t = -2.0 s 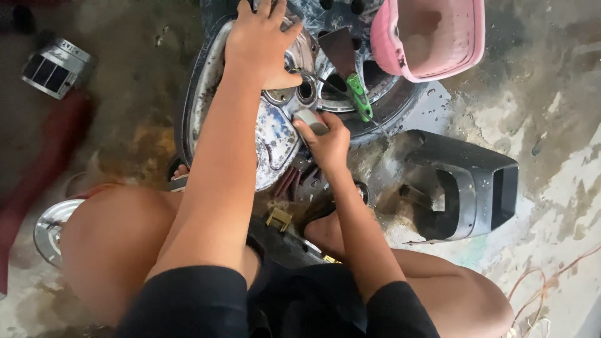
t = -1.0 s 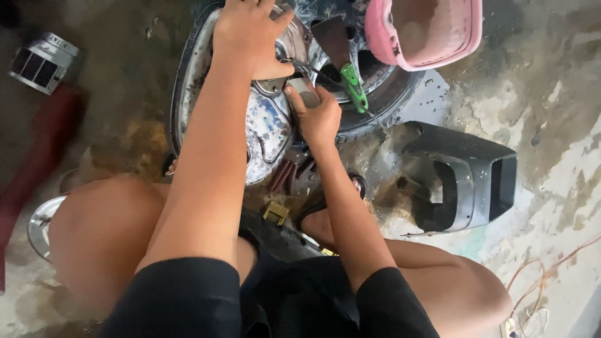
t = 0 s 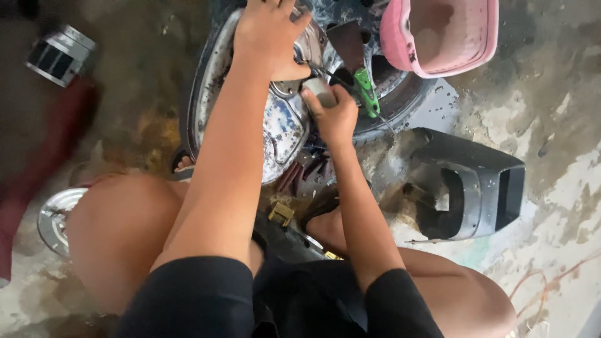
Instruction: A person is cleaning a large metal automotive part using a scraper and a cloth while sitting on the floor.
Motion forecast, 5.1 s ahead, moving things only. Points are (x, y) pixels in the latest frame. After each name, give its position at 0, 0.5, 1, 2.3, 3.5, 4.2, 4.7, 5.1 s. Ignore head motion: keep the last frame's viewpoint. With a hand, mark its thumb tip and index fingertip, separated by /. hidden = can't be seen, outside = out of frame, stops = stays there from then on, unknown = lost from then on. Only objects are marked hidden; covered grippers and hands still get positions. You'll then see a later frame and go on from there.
metal fuel tank with worn blue paint: (260, 95) (258, 95) (258, 95) (257, 91) (256, 90) (257, 88) (261, 92) (248, 108)
folded gray and red sandpaper: (318, 92) (314, 94) (325, 96) (310, 108) (316, 115) (308, 102) (314, 104) (290, 116)
left hand: (299, 64)/(301, 10) (299, 66)/(300, 14) (298, 64)/(299, 11) (299, 60)/(306, 7) (300, 59)/(294, 27) (300, 57)/(302, 20) (302, 59)/(306, 5) (284, 82)/(276, 17)
right hand: (304, 93)/(325, 101) (300, 96)/(322, 93) (314, 98)/(330, 105) (300, 108)/(315, 118) (305, 113)/(317, 118) (296, 102)/(314, 104) (302, 107)/(324, 102) (280, 119)/(305, 124)

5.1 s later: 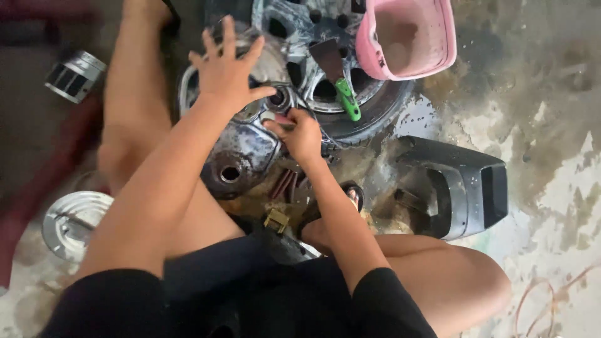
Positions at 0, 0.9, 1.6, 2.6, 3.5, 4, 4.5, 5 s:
metal fuel tank with worn blue paint: (239, 115) (253, 125) (278, 146) (280, 145) (275, 149) (277, 147) stops
folded gray and red sandpaper: (276, 119) (295, 146) (317, 163) (312, 164) (307, 169) (304, 165) (313, 169) (305, 167)
left hand: (270, 89)/(258, 34) (277, 110)/(273, 68) (257, 122)/(233, 114) (281, 120)/(266, 90) (276, 127)/(263, 97) stops
right hand: (267, 122)/(291, 126) (290, 152)/(301, 152) (311, 164)/(319, 161) (300, 166)/(325, 151) (294, 171)/(317, 156) (293, 168)/(318, 154) (301, 171)/(327, 155) (296, 168)/(318, 148)

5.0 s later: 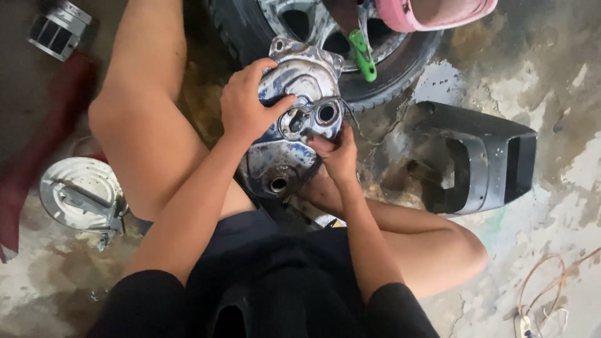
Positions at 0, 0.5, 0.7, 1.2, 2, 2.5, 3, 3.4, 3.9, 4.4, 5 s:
right hand: (309, 143)/(333, 121) (323, 149)/(350, 128) (310, 143)/(335, 122) (322, 150)/(343, 129) (310, 144)/(338, 122) (322, 150)/(346, 127) (309, 144)/(336, 123) (319, 149)/(351, 124) (314, 146)/(350, 117) (322, 149)/(350, 129) (321, 148)/(346, 133)

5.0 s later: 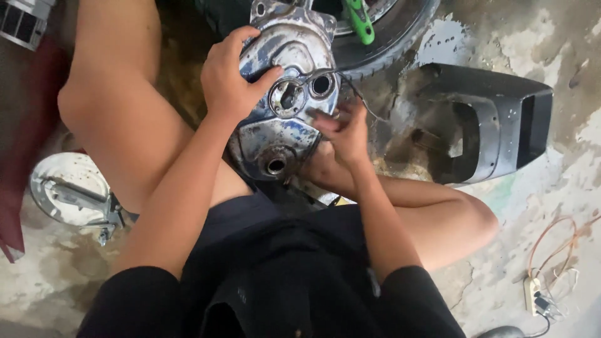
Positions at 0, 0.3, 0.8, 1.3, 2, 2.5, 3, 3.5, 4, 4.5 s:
folded gray and red sandpaper: (322, 119) (369, 131) (341, 127) (327, 127) (319, 103) (320, 115) (323, 108) (330, 97) (322, 109) (337, 104)
right hand: (316, 125)/(342, 107) (376, 142)/(376, 137) (345, 143)/(345, 131) (323, 132)/(330, 136) (313, 107)/(338, 100) (314, 118)/(332, 109) (315, 113)/(332, 104) (325, 101)/(336, 93) (316, 115)/(337, 103) (329, 106)/(332, 107)

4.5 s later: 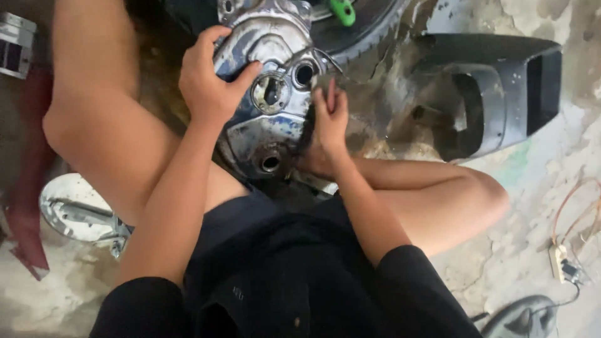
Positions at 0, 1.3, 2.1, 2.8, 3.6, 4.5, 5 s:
folded gray and red sandpaper: (327, 90) (320, 94) (328, 83) (328, 77) (324, 97) (326, 106) (321, 101)
right hand: (318, 94)/(322, 94) (313, 97)/(319, 95) (321, 84)/(330, 87) (321, 83)/(325, 83) (317, 102)/(321, 100) (332, 119)/(339, 106) (313, 119)/(317, 91)

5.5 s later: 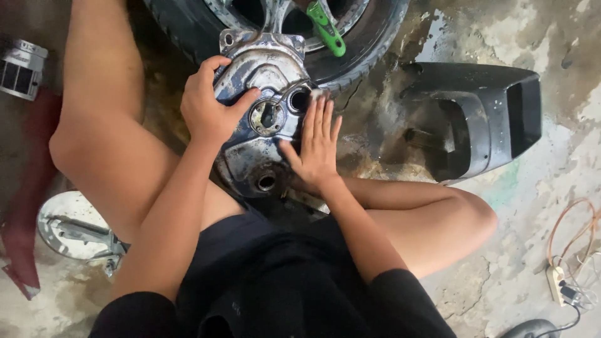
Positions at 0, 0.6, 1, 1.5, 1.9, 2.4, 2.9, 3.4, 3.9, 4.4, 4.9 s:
folded gray and red sandpaper: (319, 96) (320, 97) (316, 115) (321, 106) (314, 119) (319, 106) (319, 104) (321, 114) (325, 96) (315, 118) (324, 92)
right hand: (279, 142)/(313, 103) (279, 145)/(314, 103) (281, 161)/(312, 121) (282, 152)/(316, 112) (277, 166)/(310, 124) (280, 150)/(314, 112) (280, 148)/(316, 109) (285, 159)/(317, 121) (287, 138)/(323, 101) (283, 163)/(312, 124) (286, 133)/(319, 99)

